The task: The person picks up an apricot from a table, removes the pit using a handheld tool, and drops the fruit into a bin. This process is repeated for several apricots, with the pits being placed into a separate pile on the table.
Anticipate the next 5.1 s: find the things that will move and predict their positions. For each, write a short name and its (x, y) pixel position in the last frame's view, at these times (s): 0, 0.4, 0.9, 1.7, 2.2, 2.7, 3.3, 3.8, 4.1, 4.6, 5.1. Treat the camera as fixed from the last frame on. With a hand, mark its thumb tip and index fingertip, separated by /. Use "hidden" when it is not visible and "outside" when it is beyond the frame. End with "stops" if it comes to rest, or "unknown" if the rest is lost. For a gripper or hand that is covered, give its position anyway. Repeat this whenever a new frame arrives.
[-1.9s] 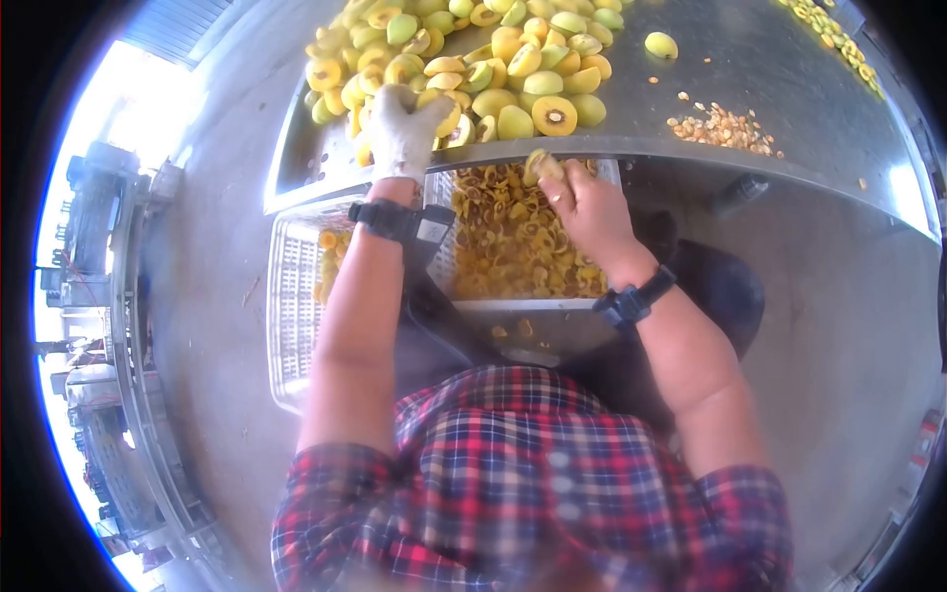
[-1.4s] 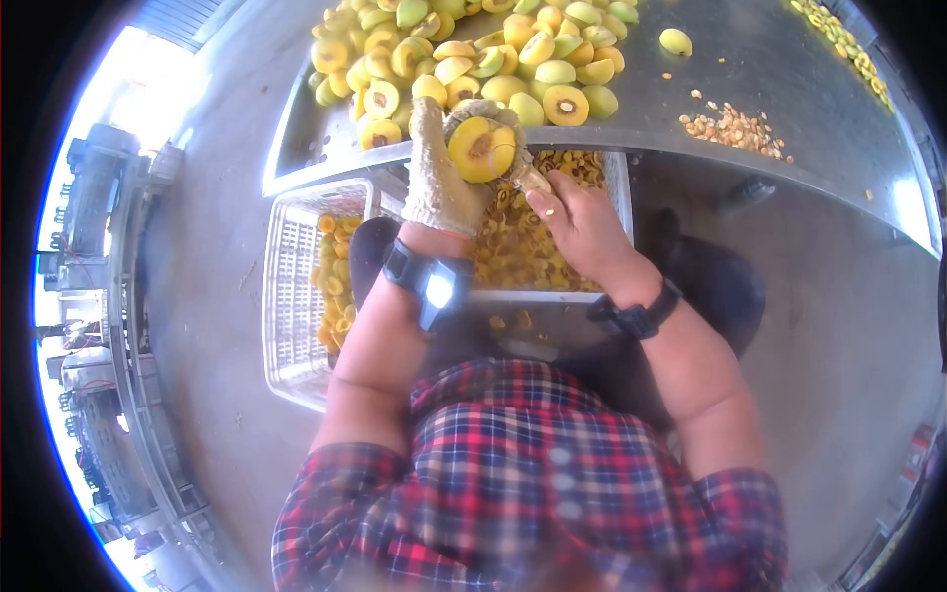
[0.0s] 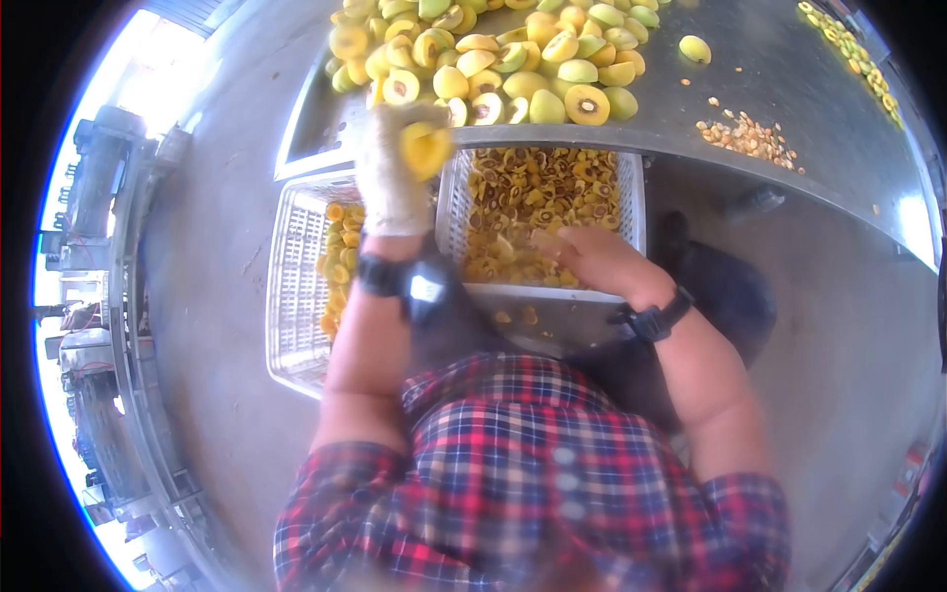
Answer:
wooden-handled pitting tool: (542, 240) (531, 248) (537, 228) (533, 207) (527, 225) (527, 222) (534, 245) (525, 244) (526, 236) (522, 185) (534, 193)
apricot half: (398, 121) (398, 121) (389, 92) (515, 178) (521, 183) (523, 180) (308, 163) hidden hidden hidden hidden
apricot half: (401, 87) (401, 87) (401, 87) (401, 87) (401, 87) (401, 87) (401, 87) (401, 87) (387, 91) (484, 153) (501, 167)
left hand: (378, 112)/(431, 117) (361, 134)/(341, 129) (385, 79)/(407, 89) (491, 122)/(525, 141) (501, 132)/(530, 134) (494, 125)/(539, 133) (259, 148)/(310, 134) (407, 120)/(391, 105) (406, 105)/(387, 87) (436, 115)/(506, 126) (464, 136)/(508, 135)
right hand: (540, 244)/(563, 258) (531, 257)/(560, 261) (537, 239)/(556, 240) (534, 215)/(536, 226) (548, 208)/(535, 266) (548, 207)/(536, 263) (529, 260)/(556, 267) (522, 247)/(552, 256) (523, 241)/(550, 247) (534, 205)/(543, 196) (541, 203)/(544, 209)

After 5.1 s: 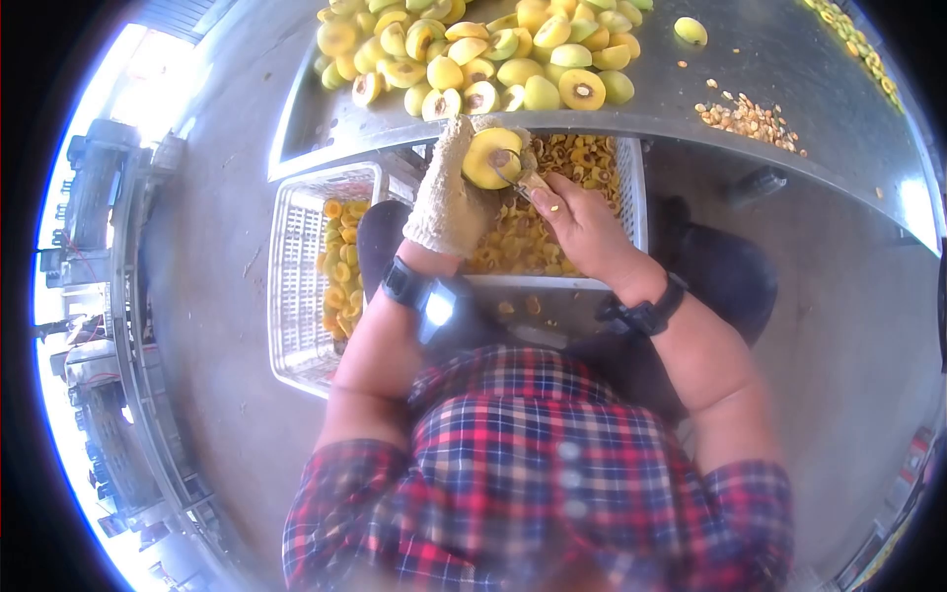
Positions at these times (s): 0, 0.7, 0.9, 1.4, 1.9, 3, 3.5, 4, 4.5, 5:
wooden-handled pitting tool: (530, 182) (530, 185) (535, 175) (537, 166) (531, 178) (529, 186) (526, 190) (532, 222) (526, 224) (529, 203)
apricot half: (493, 157) (510, 152) (515, 148) (530, 135) (521, 151) (527, 146) (527, 143) (302, 211) hidden hidden
apricot half: (441, 105) (441, 105) (441, 105) (441, 105) (441, 105) (441, 105) (441, 105) (441, 105) (441, 103) (420, 72)
left hand: (454, 127)/(500, 123) (486, 135)/(497, 114) (492, 133)/(505, 114) (502, 111)/(505, 100) (503, 108)/(519, 113) (502, 111)/(524, 116) (495, 102)/(530, 107) (294, 188)/(298, 186) (443, 104)/(408, 109) (429, 65)/(425, 78)
right hand: (537, 191)/(540, 197) (540, 180)/(527, 220) (544, 181)/(533, 213) (539, 169)/(530, 194) (538, 180)/(528, 201) (539, 187)/(528, 224) (544, 184)/(533, 235) (534, 226)/(547, 237) (524, 230)/(540, 238) (529, 215)/(536, 218)

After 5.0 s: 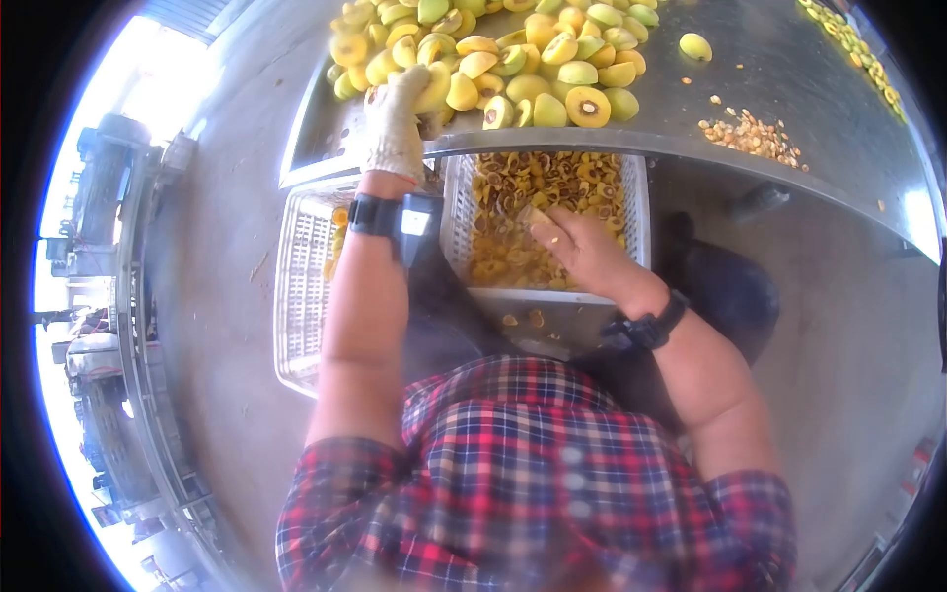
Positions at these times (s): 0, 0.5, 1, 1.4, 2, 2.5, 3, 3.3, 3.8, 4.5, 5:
wooden-handled pitting tool: (534, 218) (540, 190) (533, 211) (548, 186) (525, 226) (519, 226) (535, 253) (531, 250) (541, 195) (543, 194) (544, 184)
apricot half: (431, 87) (497, 166) (504, 204) (519, 168) (524, 187) (508, 160) hidden hidden hidden hidden hidden
apricot half: (433, 116) (433, 116) (433, 116) (433, 116) (433, 116) (433, 116) (433, 116) (436, 102) (482, 129) (523, 178) (523, 169)
left hand: (440, 81)/(436, 93) (454, 108)/(513, 130) (520, 164)/(522, 163) (505, 127)/(531, 147) (517, 131)/(543, 160) (461, 102)/(517, 116) (352, 140)/(342, 139) (465, 112)/(449, 97) (429, 94)/(494, 101) (496, 123)/(533, 146) (498, 127)/(524, 138)
right hand: (534, 229)/(541, 233) (539, 208)/(557, 199) (535, 226)/(560, 218) (542, 200)/(556, 210) (534, 221)/(536, 248) (534, 217)/(528, 258) (534, 255)/(561, 263) (528, 252)/(555, 260) (539, 211)/(549, 206) (542, 210)/(566, 203) (542, 198)/(553, 207)

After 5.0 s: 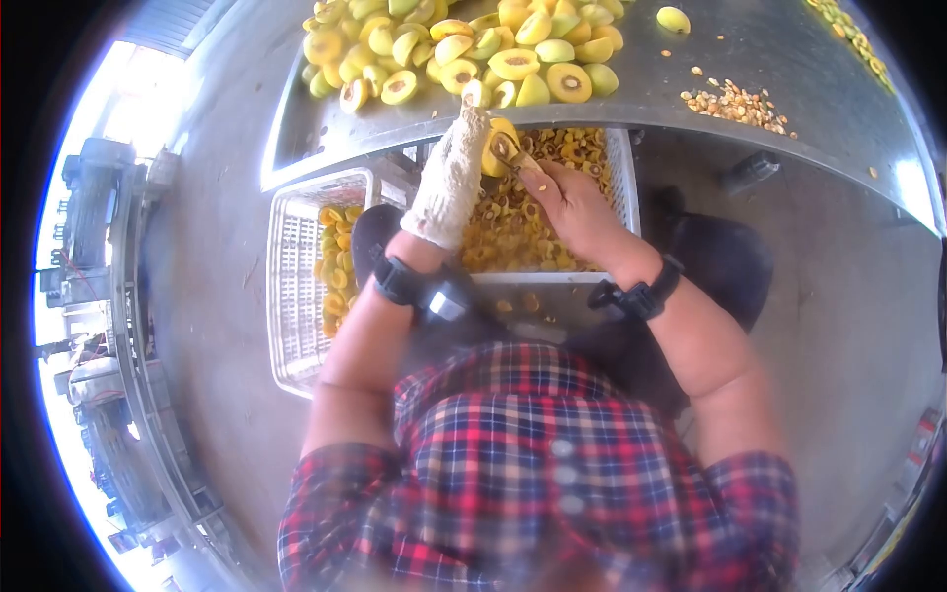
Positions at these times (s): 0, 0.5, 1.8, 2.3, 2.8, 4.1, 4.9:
wooden-handled pitting tool: (524, 163) (509, 184) (509, 195) (512, 192) (509, 199) (522, 187) (525, 167)
apricot half: (499, 147) (481, 165) (491, 171) (500, 152) (502, 158) hidden hidden
apricot half: (398, 87) (398, 87) (398, 87) (398, 87) (398, 87) (398, 87) (423, 80)
left hand: (471, 108)/(500, 118) (447, 91)/(501, 123) (500, 114)/(513, 140) (492, 108)/(511, 128) (493, 119)/(514, 126) (484, 147)/(469, 132) (434, 68)/(441, 66)
right hand: (522, 176)/(535, 185) (513, 183)/(515, 216) (510, 189)/(520, 224) (518, 189)/(519, 224) (528, 186)/(519, 236) (522, 200)/(541, 191) (523, 184)/(536, 180)

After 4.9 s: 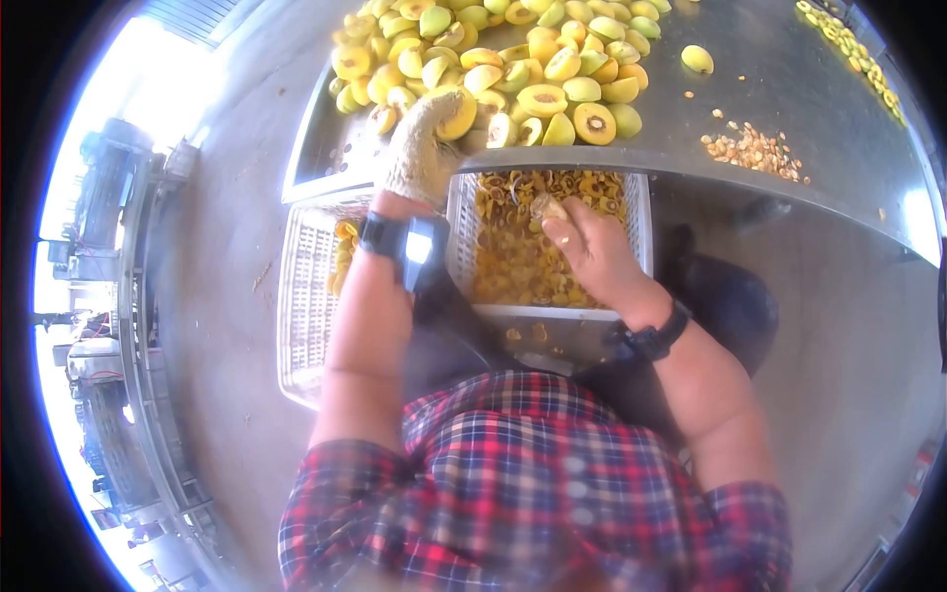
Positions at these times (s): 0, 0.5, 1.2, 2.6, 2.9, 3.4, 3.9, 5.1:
wooden-handled pitting tool: (549, 210) (547, 199) (538, 230) (523, 240) (529, 193) (542, 202) (540, 219) (542, 288)
apricot half: (454, 114) (519, 174) (534, 199) hidden hidden hidden hidden hidden
apricot half: (382, 120) (382, 120) (382, 120) (404, 109) (478, 157) (517, 176) (532, 176) hidden
left hand: (467, 104)/(473, 100) (488, 134)/(520, 135) (534, 156)/(549, 179) (416, 107)/(412, 105) (458, 131)/(489, 127) (478, 142)/(515, 145) (503, 144)/(525, 144) (299, 218)/(301, 220)
right hand: (546, 228)/(558, 223) (547, 210)/(556, 209) (539, 227)/(538, 249) (521, 254)/(537, 250) (533, 211)/(539, 210) (539, 210)/(541, 220) (551, 204)/(539, 245) (536, 296)/(563, 296)

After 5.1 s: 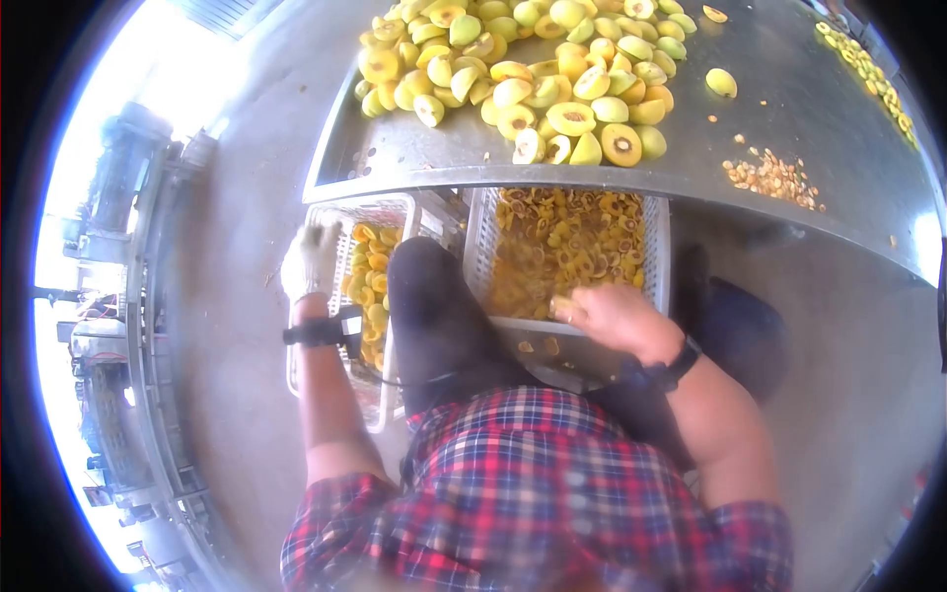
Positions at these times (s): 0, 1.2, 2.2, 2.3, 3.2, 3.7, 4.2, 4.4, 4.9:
wooden-handled pitting tool: (562, 306) (560, 236) (562, 242) (555, 254) (537, 269) (551, 302) (538, 294) (530, 302) (538, 248)
apricot half: (428, 110) (509, 189) (544, 214) (536, 218) (527, 216) hidden hidden hidden hidden
left hand: (321, 220)/(322, 222) (460, 133)/(529, 159) (517, 174)/(550, 183) (510, 174)/(546, 187) (469, 152)/(534, 180) (315, 175)/(308, 178) (437, 88)/(417, 67) (437, 112)/(420, 90) (450, 126)/(439, 91)
right hand: (557, 314)/(582, 315) (560, 259)/(579, 233) (564, 246)/(567, 276) (559, 250)/(561, 288) (553, 258)/(550, 299) (547, 307)/(570, 313) (535, 294)/(567, 305) (529, 304)/(557, 309) (532, 266)/(549, 256)

